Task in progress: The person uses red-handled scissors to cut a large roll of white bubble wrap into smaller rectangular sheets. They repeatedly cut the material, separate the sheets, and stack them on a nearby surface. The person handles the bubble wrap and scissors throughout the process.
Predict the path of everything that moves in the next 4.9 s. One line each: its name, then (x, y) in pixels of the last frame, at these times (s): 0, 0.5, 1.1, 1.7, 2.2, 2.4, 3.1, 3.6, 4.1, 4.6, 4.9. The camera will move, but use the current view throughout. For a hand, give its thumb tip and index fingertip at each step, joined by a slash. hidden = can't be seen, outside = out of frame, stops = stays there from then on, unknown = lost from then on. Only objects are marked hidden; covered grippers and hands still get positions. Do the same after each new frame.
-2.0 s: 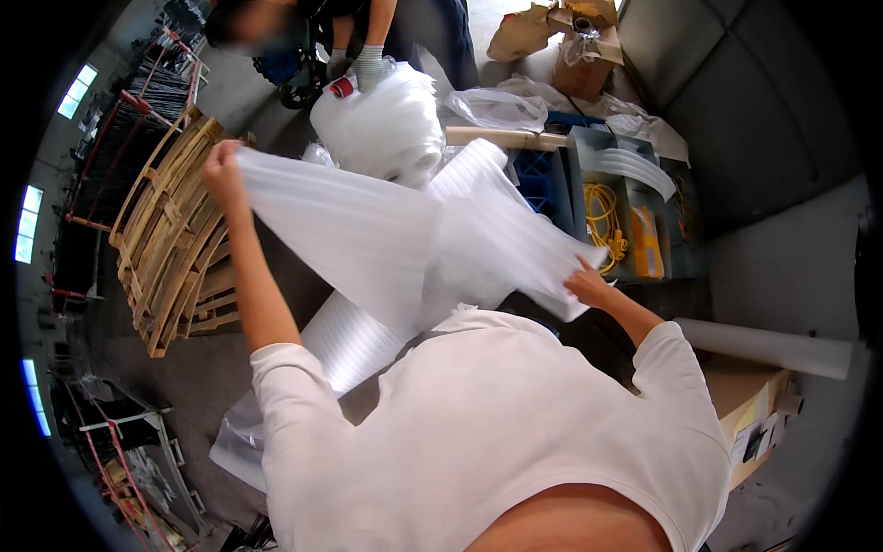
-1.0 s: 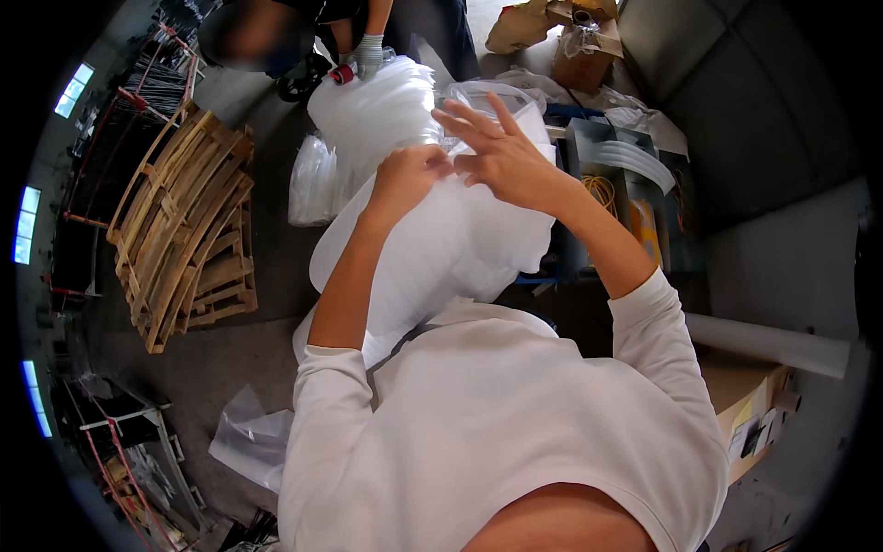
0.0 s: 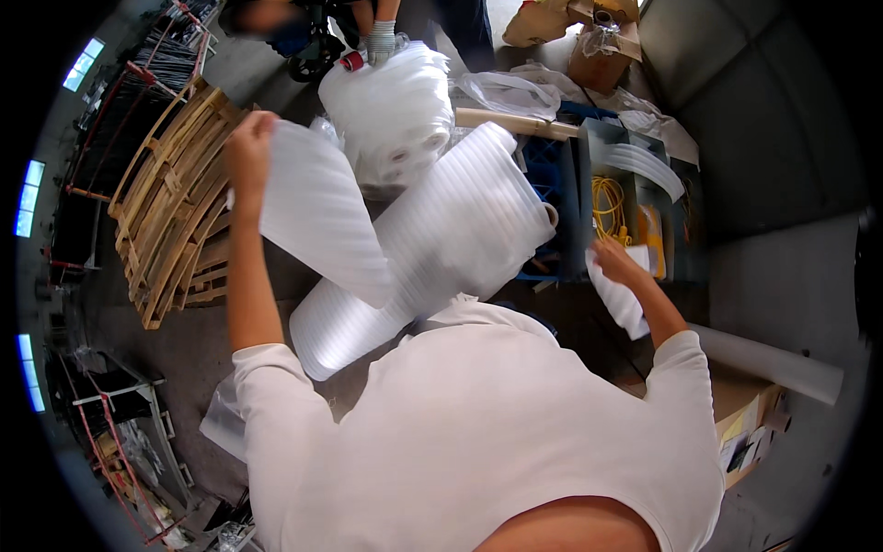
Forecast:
bunch of white foam sheets: (324, 214) (449, 192) (421, 221) (410, 204) (327, 204) (405, 195) (453, 221) (429, 225) (335, 173) (425, 194) (466, 188)
left hand: (272, 116)/(272, 119) (451, 156)/(444, 152) (476, 161)/(474, 156) (310, 106)/(311, 110) (364, 118)/(362, 118) (490, 151)/(483, 150) (469, 170)/(465, 169) (463, 152)/(463, 156) (243, 83)/(247, 91) (516, 159)/(510, 147) (456, 167)/(451, 165)
right hand: (597, 263)/(592, 254) (530, 173)/(525, 160) (501, 171)/(495, 159) (528, 240)/(517, 238) (562, 214)/(554, 207) (504, 198)/(493, 190) (500, 175)/(488, 160) (516, 211)/(502, 198) (593, 282)/(595, 272) (521, 190)/(517, 168) (525, 176)/(522, 162)

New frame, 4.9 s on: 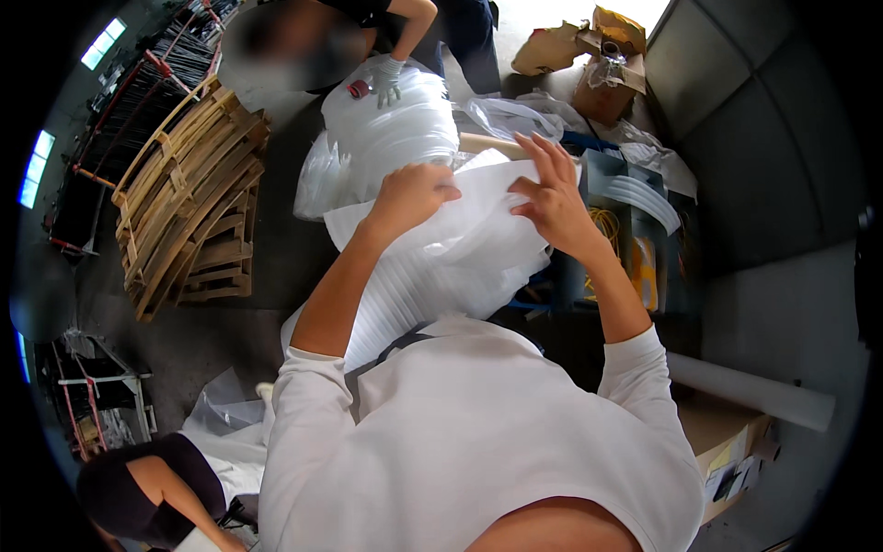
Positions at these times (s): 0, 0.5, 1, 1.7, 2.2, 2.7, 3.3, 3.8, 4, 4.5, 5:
bunch of white foam sheets: (462, 214) (455, 234) (300, 188) (442, 278) (474, 273) (470, 245) (485, 253) (523, 270) (531, 276) (506, 230) (497, 236)
left hand: (455, 192)/(449, 190) (458, 183)/(456, 183) (179, 132)/(184, 137) (467, 226)/(461, 226) (468, 238)/(466, 238) (459, 200)/(460, 195) (463, 185)/(477, 191) (364, 119)/(385, 114) (390, 122)/(415, 120) (504, 230)/(502, 201) (471, 211)/(475, 202)
right hand: (520, 205)/(517, 191) (480, 202)/(475, 186) (581, 327)/(580, 321) (505, 247)/(503, 235) (493, 257)/(484, 242) (482, 220)/(478, 200) (514, 187)/(518, 171) (559, 265)/(558, 251) (542, 249)/(539, 235) (525, 202)/(535, 150) (515, 241)/(512, 227)

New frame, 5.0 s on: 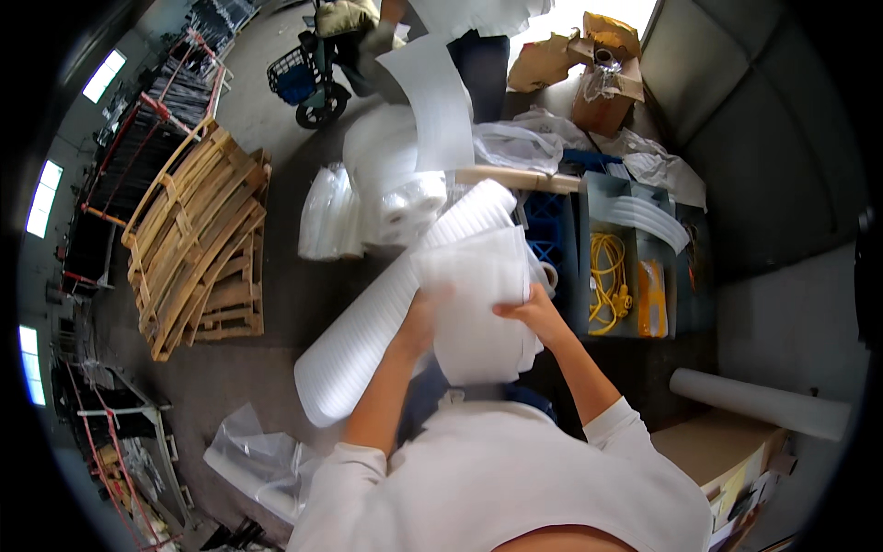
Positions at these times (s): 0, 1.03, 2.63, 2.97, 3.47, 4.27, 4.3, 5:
bunch of white foam sheets: (477, 304) (352, 184) hidden hidden hidden hidden hidden hidden
red and yellow handled scissors: hidden hidden (619, 538) (619, 538) (619, 538) (617, 522) (617, 520) (459, 391)
left hand: (447, 282)/(454, 267) (353, 339)/(356, 336) (493, 424)/(500, 422) outside unknown
right hand: (496, 308)/(494, 291) (394, 155)/(395, 155) (513, 479)/(504, 468) outside unknown

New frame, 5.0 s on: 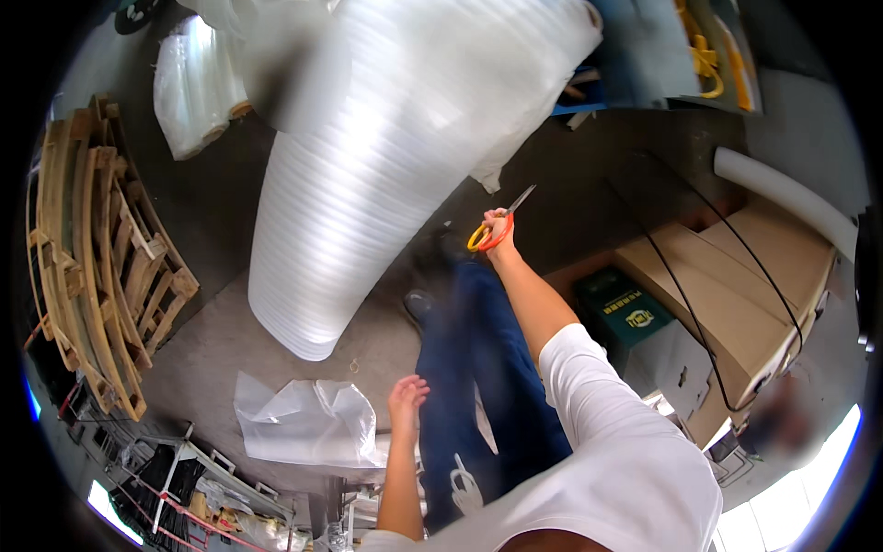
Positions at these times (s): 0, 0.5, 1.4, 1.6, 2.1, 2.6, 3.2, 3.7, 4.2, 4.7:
large white foam wrap roll: (386, 152) (399, 170) (277, 245) (165, 285) (313, 389) (393, 412) (417, 463) (431, 350) (398, 352) (381, 343)
red and yellow handled scissors: (501, 224) (472, 212) hidden hidden hidden (734, 374) outside (431, 550) (353, 485) (340, 470)
left hand: (413, 383)/(416, 377) (410, 343)/(434, 333) (218, 437)/(216, 433) (180, 518)/(176, 513) (295, 501)/(316, 472) (302, 522)/(311, 511) (394, 491)/(403, 486) (362, 426)/(361, 422) (357, 434)/(357, 431) (344, 435)/(343, 434)
right hand: (482, 218)/(493, 209) (470, 190)/(471, 194) unknown

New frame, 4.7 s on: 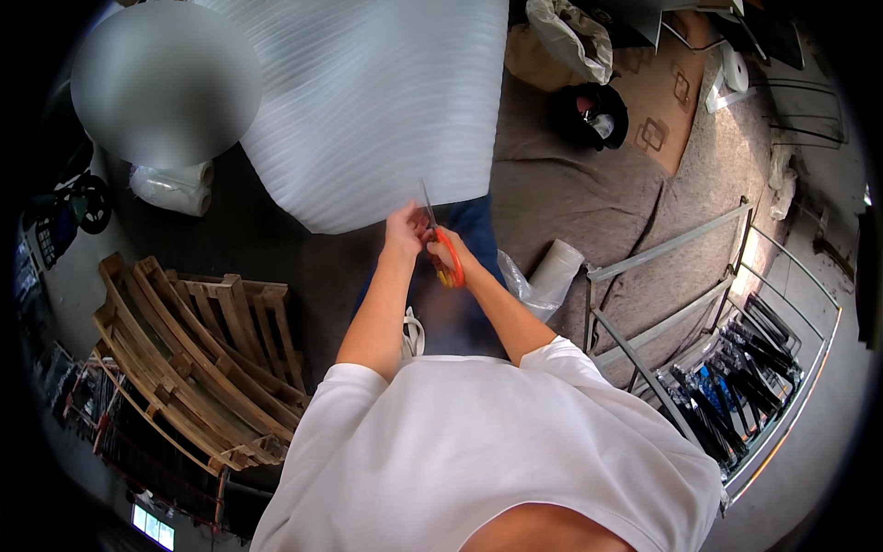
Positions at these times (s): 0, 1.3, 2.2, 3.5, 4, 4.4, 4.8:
large white foam wrap roll: (379, 110) (367, 107) (332, 107) (287, 31) (279, 16) outside outside
red and yellow handled scissors: (437, 237) (416, 232) (404, 148) (373, 9) (387, 36) (338, 25) (335, 20)
left hand: (413, 199)/(416, 203) (399, 207)/(401, 209) (398, 270)/(399, 281) (345, 52)/(373, 55) (335, 34)/(341, 40) (306, 31)/(316, 38) (291, 12)/(303, 16)
right hand: (430, 245)/(425, 240) (405, 217)/(403, 237) (389, 125)/(397, 155) (361, 9)/(364, 15) (371, 35)/(375, 51) (337, 8)/(323, 40) (338, 2)/(309, 31)

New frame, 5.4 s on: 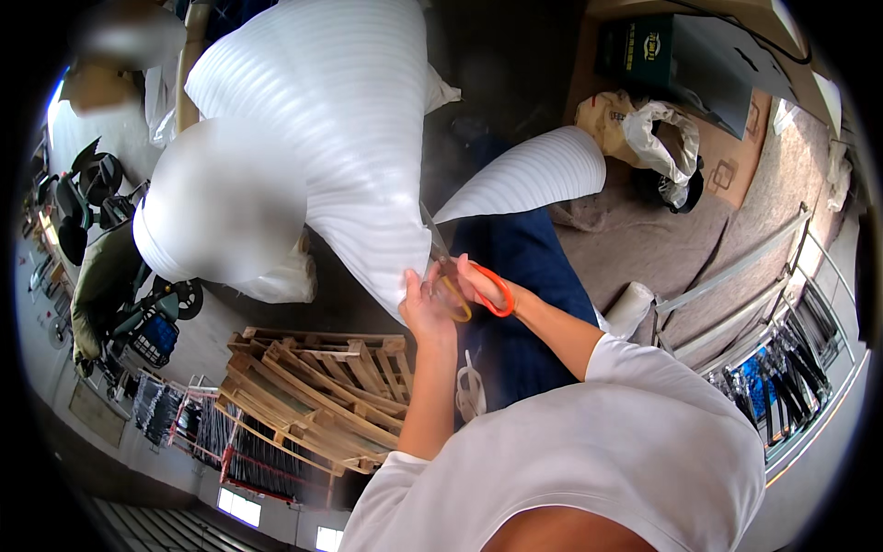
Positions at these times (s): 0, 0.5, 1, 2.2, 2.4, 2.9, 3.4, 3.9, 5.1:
large white foam wrap roll: (345, 138) (347, 129) (347, 129) (333, 124) (336, 130) (311, 161) (313, 186) stops
red and yellow handled scissors: (454, 268) (452, 244) (438, 192) (377, 11) outside outside hidden hidden hidden
long white foam strip: (531, 175) (531, 175) (531, 175) (531, 175) (531, 175) (531, 175) (531, 175) (531, 175) outside
left hand: (411, 271)/(430, 266) (423, 268)/(432, 265) (423, 275)/(428, 273) (433, 332)/(439, 335) (425, 345)/(433, 351) (358, 344)/(366, 335) (509, 90)/(509, 82) (557, 65)/(541, 45) (395, 86)/(375, 76)
right hand: (466, 250)/(436, 281) (452, 226)/(438, 255) (432, 168)/(401, 196) outside/(366, 19) outside/(361, 3) outside unknown

